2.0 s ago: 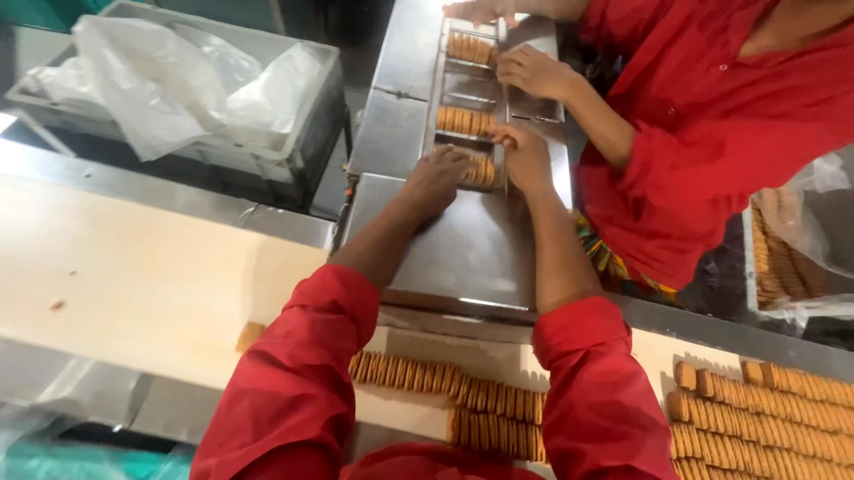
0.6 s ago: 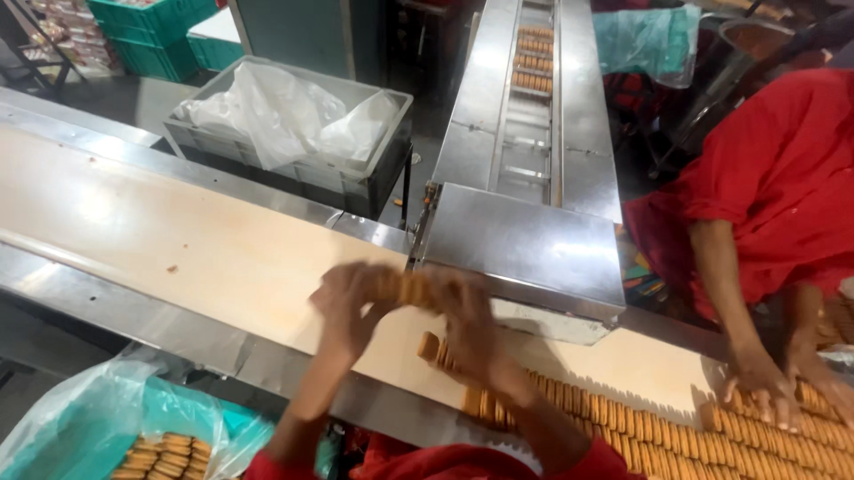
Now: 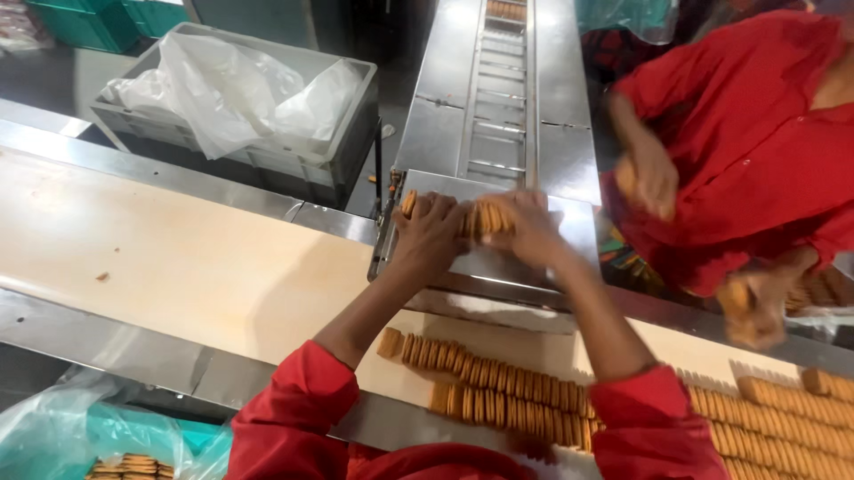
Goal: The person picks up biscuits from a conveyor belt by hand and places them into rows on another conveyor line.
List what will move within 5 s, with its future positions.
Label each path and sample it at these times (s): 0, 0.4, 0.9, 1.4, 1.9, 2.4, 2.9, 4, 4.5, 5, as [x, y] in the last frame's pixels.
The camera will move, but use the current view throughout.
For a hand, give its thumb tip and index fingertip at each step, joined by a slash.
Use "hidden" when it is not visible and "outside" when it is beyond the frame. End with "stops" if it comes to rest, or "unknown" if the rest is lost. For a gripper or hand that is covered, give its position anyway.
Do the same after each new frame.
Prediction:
stack of biscuits: [460, 215] [461, 174] [498, 127] hidden hidden hidden hidden hidden hidden hidden
stack of biscuits: [500, 411] [500, 411] [500, 411] [485, 426] [490, 420] [480, 413] [482, 237] [501, 124] hidden hidden
stack of biscuits: hidden hidden hidden hidden hidden hidden hidden [364, 335] [348, 341] [325, 344]
stack of biscuits: hidden hidden hidden hidden hidden hidden hidden [435, 357] [412, 352] [388, 348]
left hand: [471, 249]/[468, 206] [484, 205]/[483, 176] [496, 223]/[491, 193] [448, 455]/[432, 400] [472, 440]/[468, 392] [463, 437]/[468, 389] [492, 254]/[489, 218] [482, 275]/[482, 223] [360, 353]/[363, 317] [359, 362]/[357, 325]
right hand: [487, 238]/[485, 195] [526, 137]/[531, 114] [537, 155]/[539, 140] [536, 456]/[525, 409] [528, 453]/[514, 402] [536, 435]/[503, 391] [499, 267]/[503, 222] [508, 185]/[501, 180] [425, 376]/[411, 332] [382, 374]/[381, 325]

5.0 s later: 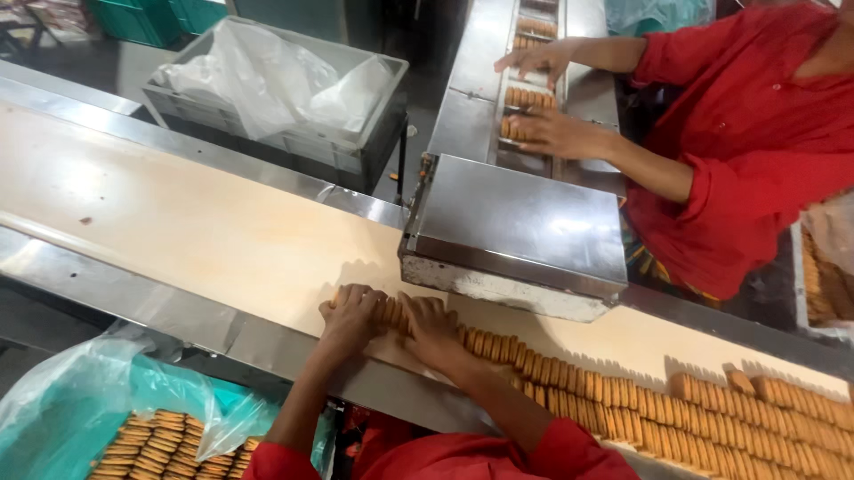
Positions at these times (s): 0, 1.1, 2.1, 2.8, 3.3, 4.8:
stack of biscuits: [355, 305] [373, 303] [367, 301] [412, 235] [501, 173] hidden
stack of biscuits: [411, 317] [434, 294] [493, 282] [566, 255] [520, 142] hidden
stack of biscuits: hidden hidden hidden hidden [502, 381] [487, 363]
left hand: [383, 328]/[384, 293] [392, 328]/[403, 300] [389, 323]/[410, 314] [441, 262]/[444, 225] [521, 201]/[525, 169] [472, 378]/[473, 341]
right hand: [404, 341]/[405, 296] [419, 320]/[428, 277] [489, 311]/[488, 266] [545, 276]/[567, 230] [532, 139]/[528, 116] [515, 399]/[509, 351]

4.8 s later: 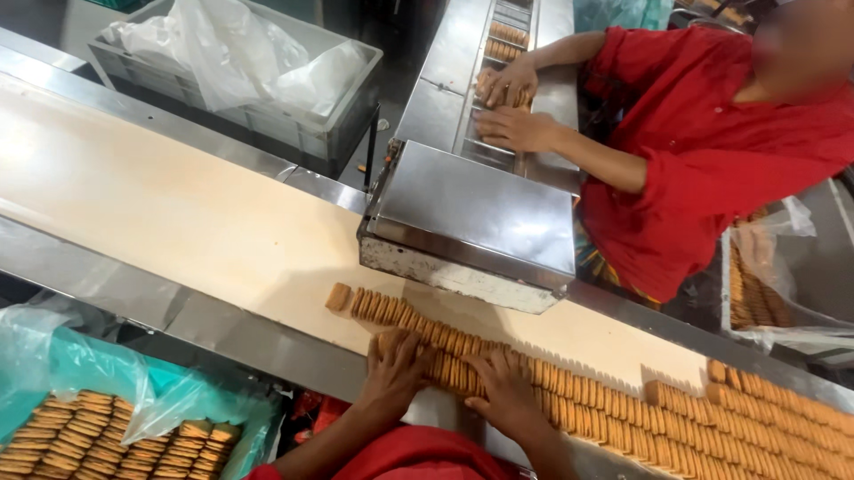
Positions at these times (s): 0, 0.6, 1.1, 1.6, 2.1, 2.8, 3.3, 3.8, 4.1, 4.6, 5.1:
stack of biscuits: [443, 368] [445, 386] [447, 333] [466, 203] [486, 143] hidden hidden hidden hidden hidden hidden
stack of biscuits: hidden hidden hidden hidden hidden [358, 318] [354, 313] [326, 305] [399, 250] [470, 206] [480, 146]
left hand: [426, 383]/[430, 345] [431, 407]/[434, 364] [437, 333]/[449, 306] [471, 237]/[474, 202] [485, 154]/[500, 141] [372, 298]/[370, 286] [341, 320]/[358, 289] [319, 323]/[320, 286] [404, 273]/[403, 233] [472, 231]/[480, 196] [481, 162]/[495, 144]
right hand: [467, 405]/[465, 357] [484, 420]/[472, 378] [478, 360]/[471, 313] [493, 224]/[499, 189] [522, 136]/[511, 126] [456, 242]/[456, 238] [393, 354]/[382, 311] [332, 331]/[337, 289] [419, 268]/[416, 225] [492, 229]/[495, 191] [523, 141]/[514, 122]

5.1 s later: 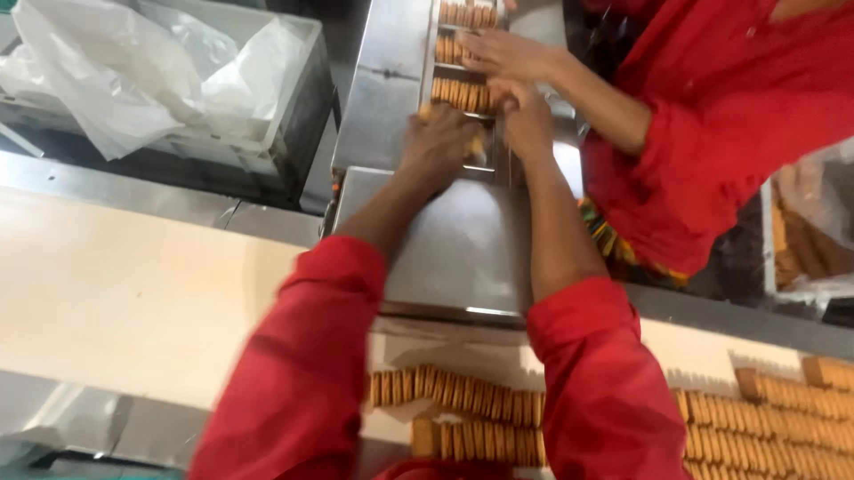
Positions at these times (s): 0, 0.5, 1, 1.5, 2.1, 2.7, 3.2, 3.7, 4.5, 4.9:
stack of biscuits: [454, 131] [475, 84] hidden hidden hidden hidden hidden hidden hidden hidden
stack of biscuits: [480, 443] [480, 443] [471, 448] [495, 440] [486, 439] [451, 249] [439, 147] [480, 107] hidden hidden
stack of biscuits: hidden hidden hidden hidden hidden [406, 383] [406, 383] [406, 383] [344, 346] [330, 358]
left hand: [459, 150]/[473, 123] [494, 192]/[485, 150] [449, 468]/[436, 414] [469, 452]/[472, 408] [460, 442]/[468, 402] [461, 279]/[457, 232] [465, 185]/[468, 142] [489, 272]/[489, 249] [321, 361]/[321, 320] [344, 376]/[332, 334]
right hand: [509, 110]/[493, 88] [525, 114]/[507, 102] [518, 461]/[503, 409] [548, 467]/[532, 407] [548, 463]/[519, 412] [496, 287]/[495, 240] [493, 104]/[485, 84] [533, 108]/[520, 101] [398, 359]/[375, 319] [359, 366]/[352, 321]

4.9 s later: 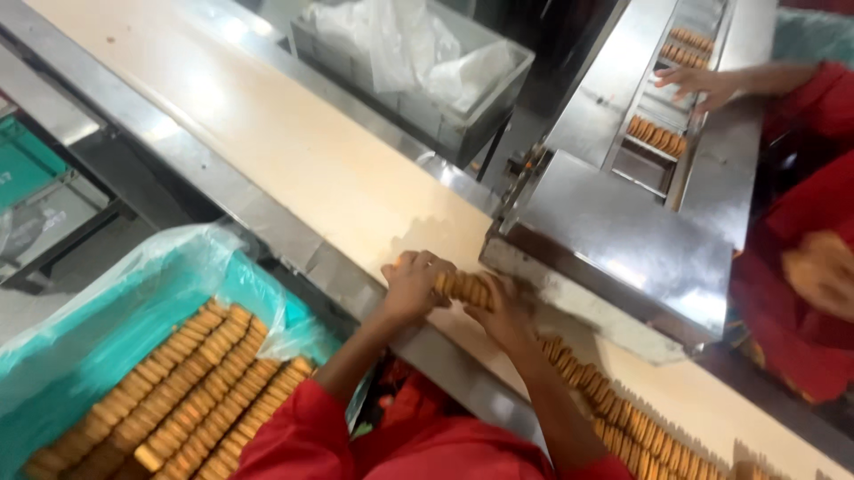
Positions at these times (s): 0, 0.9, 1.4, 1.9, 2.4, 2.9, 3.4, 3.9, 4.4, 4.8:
stack of biscuits: [454, 283] [598, 179] [652, 140] hidden hidden hidden hidden hidden hidden hidden
stack of biscuits: hidden [537, 345] [537, 345] [537, 345] [527, 336] [523, 327] [522, 318] [594, 216] [594, 210] [574, 163]
left hand: [448, 307]/[454, 271] [615, 218]/[621, 183] [632, 187]/[644, 156] [485, 267]/[495, 256] [479, 328]/[504, 296] [488, 324]/[501, 299] [509, 325]/[521, 288] [598, 250]/[612, 203] [587, 242]/[604, 202] [606, 212]/[626, 176]
right hand: [463, 305]/[474, 267] [648, 159]/[648, 142] [706, 147]/[695, 138] [601, 301]/[595, 282] [568, 388]/[577, 344] [536, 359]/[550, 316] [526, 350]/[545, 313] [605, 254]/[631, 213] [625, 240]/[622, 208] [674, 167]/[689, 142]

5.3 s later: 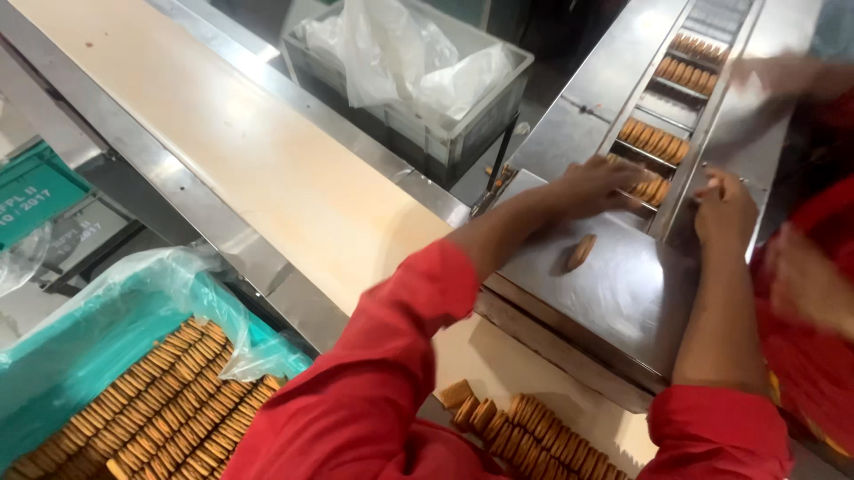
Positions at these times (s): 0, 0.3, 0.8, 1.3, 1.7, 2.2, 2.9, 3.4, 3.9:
stack of biscuits: [636, 181] [647, 154] hidden hidden hidden hidden hidden hidden hidden
stack of biscuits: hidden [510, 433] [510, 433] [506, 427] [505, 435] [499, 427] [583, 262] [586, 187] [639, 162]
left hand: [634, 211]/[651, 177] [575, 291]/[580, 280] [418, 381]/[430, 348] [459, 428]/[481, 390] [473, 428]/[489, 392] [474, 445]/[498, 406] [579, 291]/[596, 254] [607, 231]/[622, 191] [640, 230]/[647, 192]
right hand: [715, 179]/[708, 173] [677, 206]/[671, 200] [564, 458]/[566, 423] outside/[541, 429] outside/[534, 424] [535, 473]/[522, 411] [596, 307]/[616, 262] [644, 179]/[651, 148] [680, 194]/[673, 178]

